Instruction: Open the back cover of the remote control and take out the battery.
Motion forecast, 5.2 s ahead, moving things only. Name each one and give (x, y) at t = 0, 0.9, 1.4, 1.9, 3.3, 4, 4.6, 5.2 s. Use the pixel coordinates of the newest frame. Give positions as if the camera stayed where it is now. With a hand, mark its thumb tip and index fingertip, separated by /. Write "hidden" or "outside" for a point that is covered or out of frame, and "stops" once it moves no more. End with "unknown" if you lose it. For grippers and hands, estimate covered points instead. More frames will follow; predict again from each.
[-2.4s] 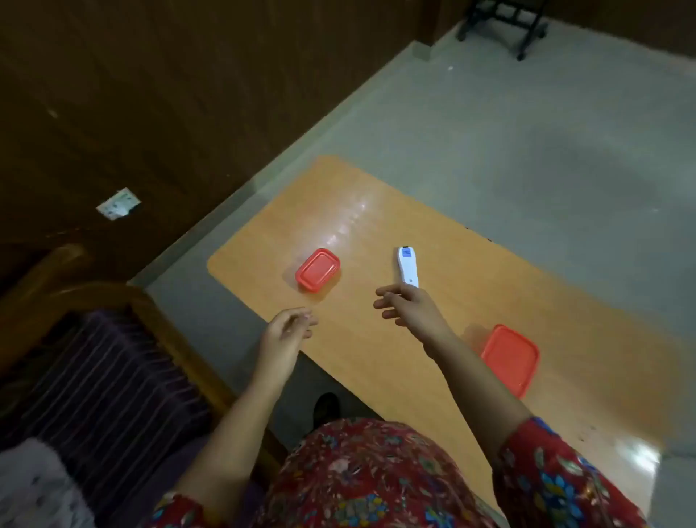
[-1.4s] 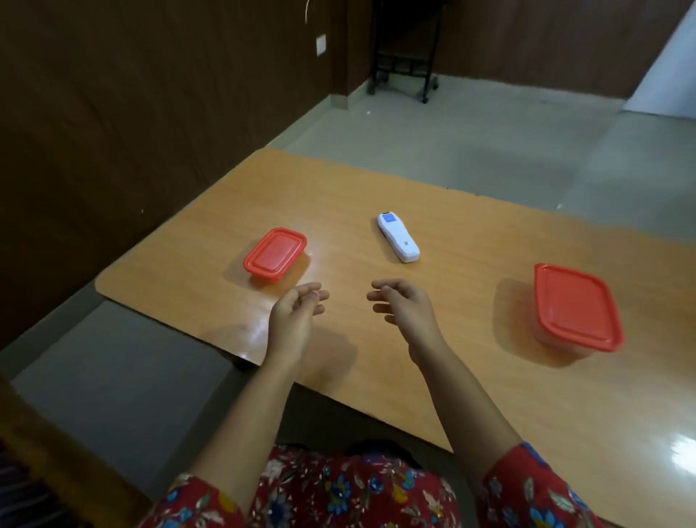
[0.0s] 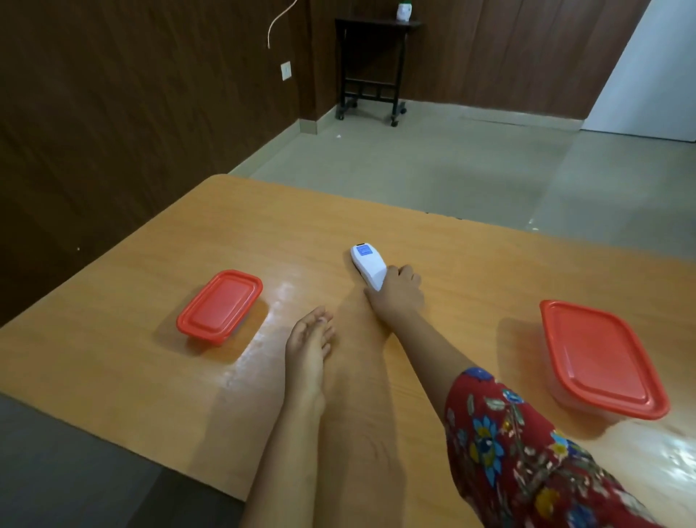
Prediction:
white remote control: (371, 268) (329, 353) (330, 403) (340, 409) (353, 384) (337, 391) (325, 384) (330, 380)
white battery cover: hidden (360, 344) (303, 368) (313, 372) (342, 338) (349, 359) (410, 321) (418, 347)
blue battery: hidden hidden hidden hidden hidden hidden (340, 348) (356, 358)
blue battery: hidden hidden hidden hidden hidden hidden (348, 351) (360, 364)
left hand: (321, 322)/(325, 309) (300, 362)/(287, 349) unknown
right hand: (367, 285)/(391, 271) (334, 348)/(332, 348) (315, 383)/(296, 399) (322, 392)/(308, 416) (365, 354)/(366, 381) (366, 351)/(335, 332) (407, 338)/(420, 314) (366, 357)/(358, 340)

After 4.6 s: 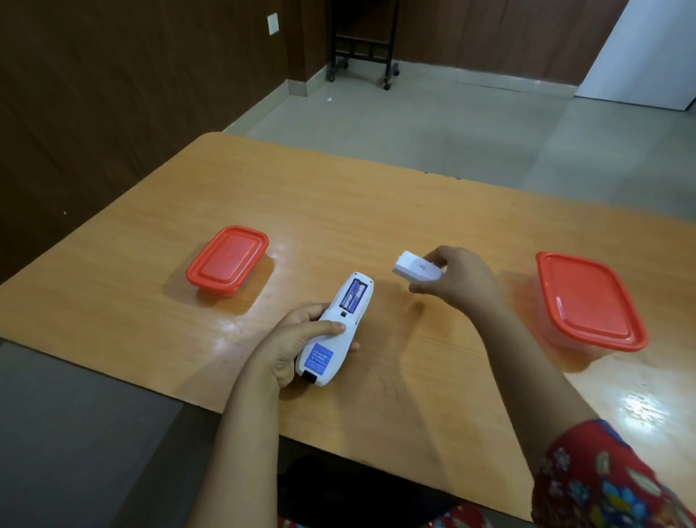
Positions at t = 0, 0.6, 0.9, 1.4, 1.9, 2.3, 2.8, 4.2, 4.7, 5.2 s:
white remote control: (336, 329) (341, 325) (335, 297) (336, 286) (331, 283) (335, 286) (334, 286) (317, 292) (322, 298) (323, 300)
white battery cover: (418, 268) (424, 285) stops
blue battery: (350, 294) (366, 303) (354, 315) (327, 312) (331, 314) (332, 322) (333, 323) (389, 308) (391, 299) (391, 299)
blue battery: (358, 297) (369, 308) (359, 310) (334, 312) (336, 313) (338, 322) (339, 322) (329, 316) (329, 322) (327, 326)
left hand: (344, 329)/(351, 312) (339, 305)/(342, 302) (309, 274)/(338, 273) (315, 272)/(348, 270) (315, 278)/(339, 266) (321, 281)/(346, 271) (319, 275)/(338, 270) (299, 276)/(324, 270) (307, 281)/(329, 277) (310, 282)/(325, 281)
right hand: (412, 287)/(424, 264) (376, 302)/(367, 287) (352, 324)/(354, 312) (343, 319)/(340, 319) (345, 297)/(352, 286) (329, 308)/(319, 293) (328, 308)/(319, 294) (384, 290)/(388, 292) (369, 291)/(377, 264) (333, 339)/(332, 298)

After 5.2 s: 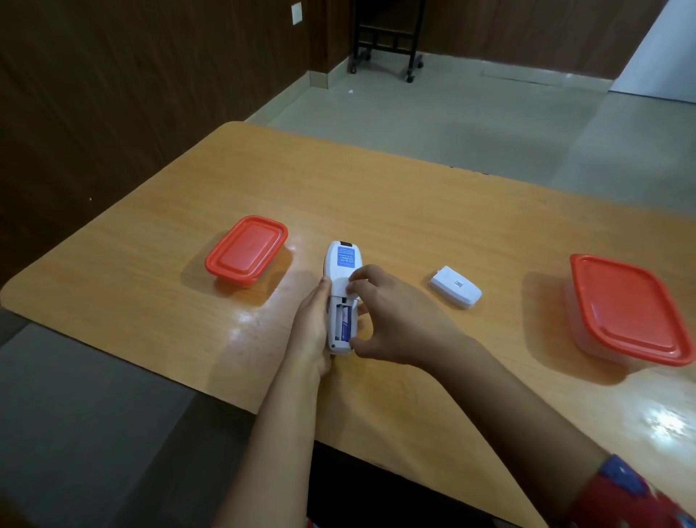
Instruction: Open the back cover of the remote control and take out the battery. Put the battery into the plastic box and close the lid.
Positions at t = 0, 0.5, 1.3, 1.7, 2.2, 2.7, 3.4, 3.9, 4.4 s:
large red lid: (630, 308) (630, 308) (630, 308) (630, 308) (630, 308) (630, 308) (630, 308) (572, 306) (487, 352)
large clear plastic box: (614, 340) (614, 340) (614, 340) (614, 340) (614, 340) (614, 340) (580, 336) (558, 334) (480, 394)
blue battery: (346, 323) (347, 326) (349, 326) (351, 317) (429, 289) (423, 297) stops
left hand: (329, 276)/(345, 276) (335, 280)/(354, 284) (331, 282)/(350, 286) (324, 279)/(343, 278) (336, 284)/(345, 279) (339, 295)/(332, 272) (396, 297)/(400, 280) (439, 326)/(437, 296) (413, 399)/(414, 344)
right hand: (351, 336)/(352, 294) (350, 333)/(355, 298) (346, 333)/(345, 307) (349, 328)/(355, 318) (432, 295)/(436, 301) (451, 282)/(450, 278) (548, 314)/(568, 295) (557, 362)/(580, 277) (509, 415)/(457, 332)

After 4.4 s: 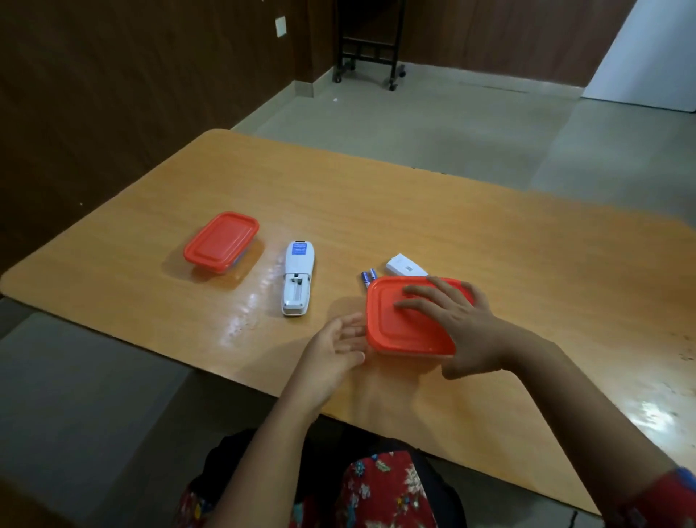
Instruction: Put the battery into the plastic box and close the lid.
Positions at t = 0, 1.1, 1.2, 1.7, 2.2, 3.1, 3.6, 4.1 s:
large red lid: (416, 316) (444, 322) (451, 314) (501, 271) (475, 270) (475, 270) (475, 270) (463, 270)
large clear plastic box: (411, 351) (405, 350) (418, 343) (433, 333) (423, 333) (423, 333) (423, 333) (433, 332)
blue battery: (367, 279) (367, 279) (367, 279) (367, 279) (367, 279) (369, 260) (417, 339) (427, 367)
blue battery: (373, 274) (373, 274) (373, 274) (373, 274) (373, 274) (374, 256) (419, 334) (433, 327)
left hand: (358, 359)/(362, 315) (416, 370)/(403, 311) (416, 373)/(401, 305) (401, 377)/(407, 304) (333, 307)/(336, 285) (335, 297)/(341, 287) (358, 299)/(365, 294) (376, 305)/(373, 300)
right hand: (437, 369)/(397, 303) (408, 332)/(408, 316) (427, 314)/(423, 300) (541, 276)/(537, 268) (449, 262)/(451, 251) (375, 264)/(371, 260) (425, 345)/(414, 337) (470, 262)/(492, 253)

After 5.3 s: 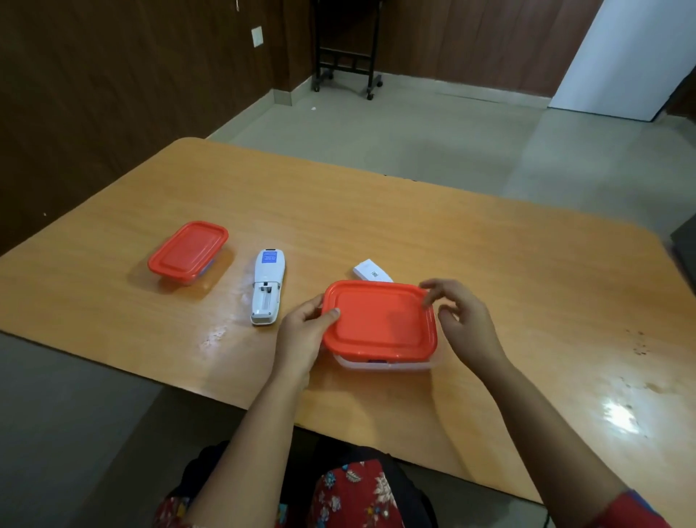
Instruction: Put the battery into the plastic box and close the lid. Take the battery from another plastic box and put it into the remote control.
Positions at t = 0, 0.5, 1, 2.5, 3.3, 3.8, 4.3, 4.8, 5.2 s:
large red lid: (380, 320) (384, 325) (383, 335) (528, 247) (569, 229) (567, 219) stops
large clear plastic box: (382, 354) (383, 360) (383, 365) (526, 272) (564, 249) (563, 238) stops
small clear plastic box: (195, 270) (195, 270) (195, 270) (195, 270) (195, 270) (195, 270) (195, 270) (210, 267) (213, 267)
left hand: (335, 307)/(333, 291) (335, 314)/(331, 302) (330, 305)/(335, 312) (506, 249)/(508, 235) (559, 219)/(546, 207) (479, 221)/(489, 218) (271, 290)/(286, 278) (196, 274)/(172, 245) (196, 272)/(182, 246)
right hand: (447, 315)/(425, 307) (438, 306)/(433, 290) (433, 297)/(433, 310) (596, 265)/(591, 244) (618, 236)/(621, 229) (539, 243)/(534, 237) (356, 282)/(341, 278) (277, 306)/(277, 293) (269, 310)/(289, 275)

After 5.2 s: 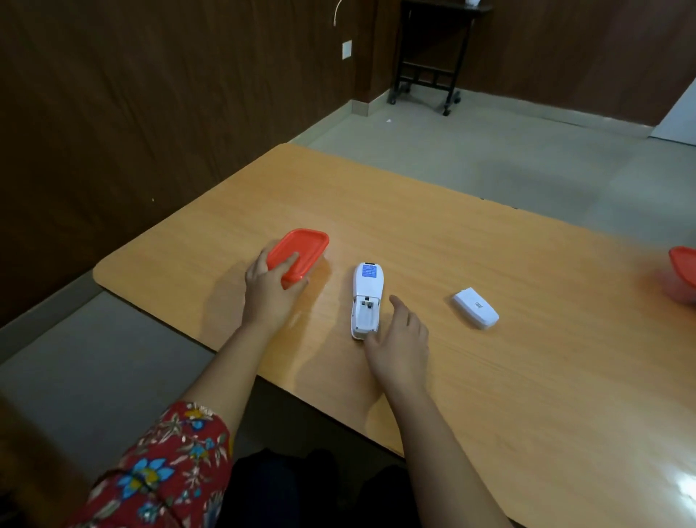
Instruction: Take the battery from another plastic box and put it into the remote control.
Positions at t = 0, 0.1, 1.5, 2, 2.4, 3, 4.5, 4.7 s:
small red lid: (298, 253) (296, 258) (287, 290) (231, 296) (226, 282) (217, 284) stops
small clear plastic box: (304, 271) (306, 275) (319, 316) (325, 302) (315, 313) (301, 317) (280, 288) (291, 288)
blue battery: hidden hidden (317, 302) (311, 291) (302, 295) (295, 297) (386, 299) (389, 303)
blue battery: hidden hidden (309, 324) (303, 310) (294, 317) (283, 310) (297, 292) (297, 292)
left hand: (304, 277)/(293, 250) (304, 280)/(294, 255) (261, 289)/(274, 310) (192, 308)/(208, 305) (217, 275)/(195, 292) (282, 319)/(291, 317) (259, 284)/(250, 277) (276, 283)/(266, 264)
right hand: (374, 328)/(395, 294) (368, 315)/(382, 283) (346, 299)/(304, 302) (355, 282)/(308, 292) (334, 301)/(319, 306) (318, 315)/(316, 305) (387, 309)/(387, 302) (395, 309)/(390, 303)

